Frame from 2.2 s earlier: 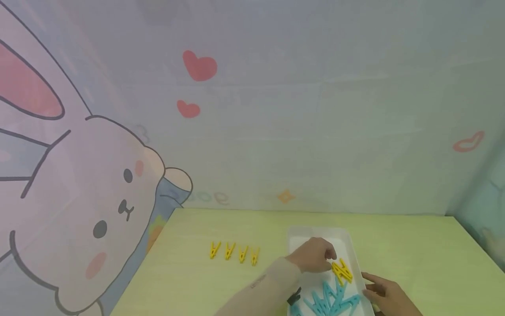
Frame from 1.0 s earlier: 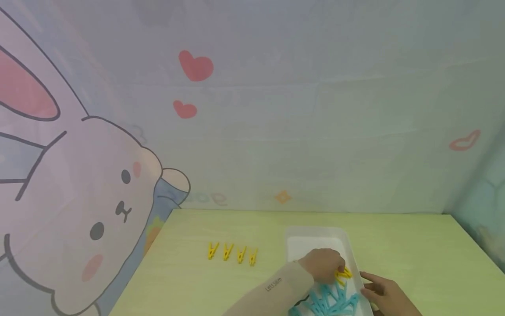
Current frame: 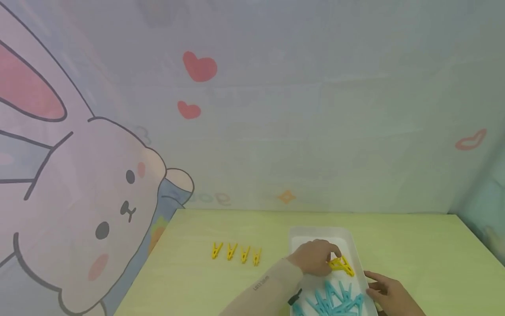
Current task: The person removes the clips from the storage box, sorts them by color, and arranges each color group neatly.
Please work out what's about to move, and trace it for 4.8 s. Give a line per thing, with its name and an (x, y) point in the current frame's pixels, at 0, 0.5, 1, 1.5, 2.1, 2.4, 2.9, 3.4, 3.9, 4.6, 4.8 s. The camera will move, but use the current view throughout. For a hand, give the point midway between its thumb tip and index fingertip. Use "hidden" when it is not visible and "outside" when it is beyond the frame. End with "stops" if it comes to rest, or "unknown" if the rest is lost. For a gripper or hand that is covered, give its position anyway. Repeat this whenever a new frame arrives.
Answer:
yellow clip: (336, 264) (323, 250) (302, 244) (284, 242) (275, 256) (274, 259) stops
left hand: (327, 255) (316, 245) (299, 237) (279, 237) (269, 245) (268, 246) (267, 248) (269, 247) (276, 239) (316, 246) (323, 250)

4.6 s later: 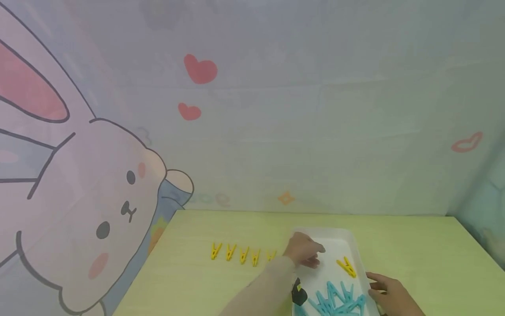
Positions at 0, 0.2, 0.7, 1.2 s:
left hand: (314, 245) (321, 249) (335, 254) unknown

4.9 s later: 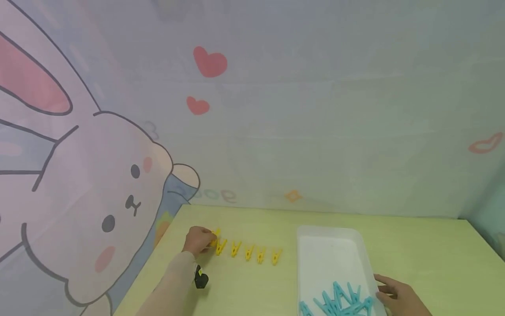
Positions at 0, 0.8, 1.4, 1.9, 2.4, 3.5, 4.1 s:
left hand: (215, 232) (207, 238) (213, 232) (245, 232) (288, 253) (322, 294) (324, 297)

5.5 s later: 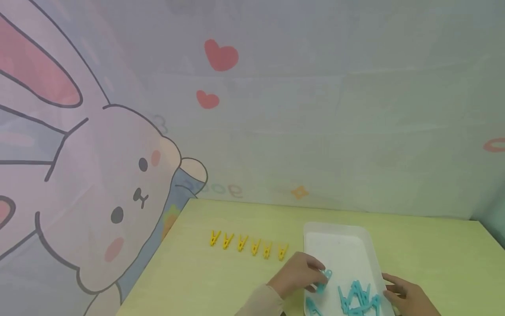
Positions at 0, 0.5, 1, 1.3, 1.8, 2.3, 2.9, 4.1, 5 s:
blue clip: (324, 280) (294, 266) (265, 262) (248, 260) (218, 253) (210, 250) (210, 252) (207, 257) (207, 257)
left hand: (320, 268) (292, 253) (264, 250) (248, 247) (217, 244) (208, 246) (206, 248) (276, 249) (330, 275)
right hand: (371, 276) (370, 269) (370, 268) (370, 268) (368, 269) (365, 264) (366, 265) stops

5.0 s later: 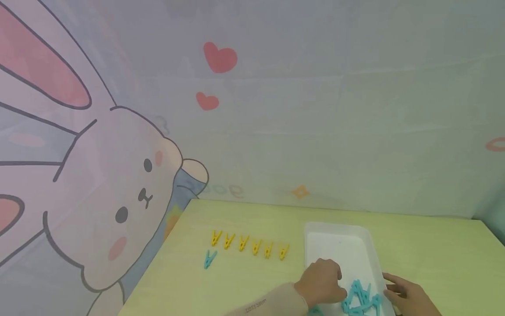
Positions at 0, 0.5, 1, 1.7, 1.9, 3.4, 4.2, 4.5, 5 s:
blue clip: (346, 303) hidden hidden (340, 281) (332, 273) (247, 258) (226, 255) stops
left hand: (332, 281) (338, 290) (335, 287) (330, 273) (324, 262) (244, 248) (220, 254) (221, 255) (225, 248)

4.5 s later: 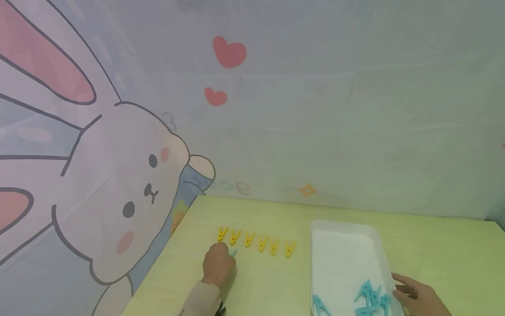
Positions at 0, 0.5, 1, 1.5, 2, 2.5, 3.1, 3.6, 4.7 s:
blue clip: (320, 305) (320, 305) (320, 305) (320, 305) (320, 305) (332, 313) (336, 304) (340, 291) (299, 277)
left hand: (228, 254) (232, 247) (262, 243) (307, 263) (323, 291) (325, 305) (331, 300) (334, 284) (299, 260)

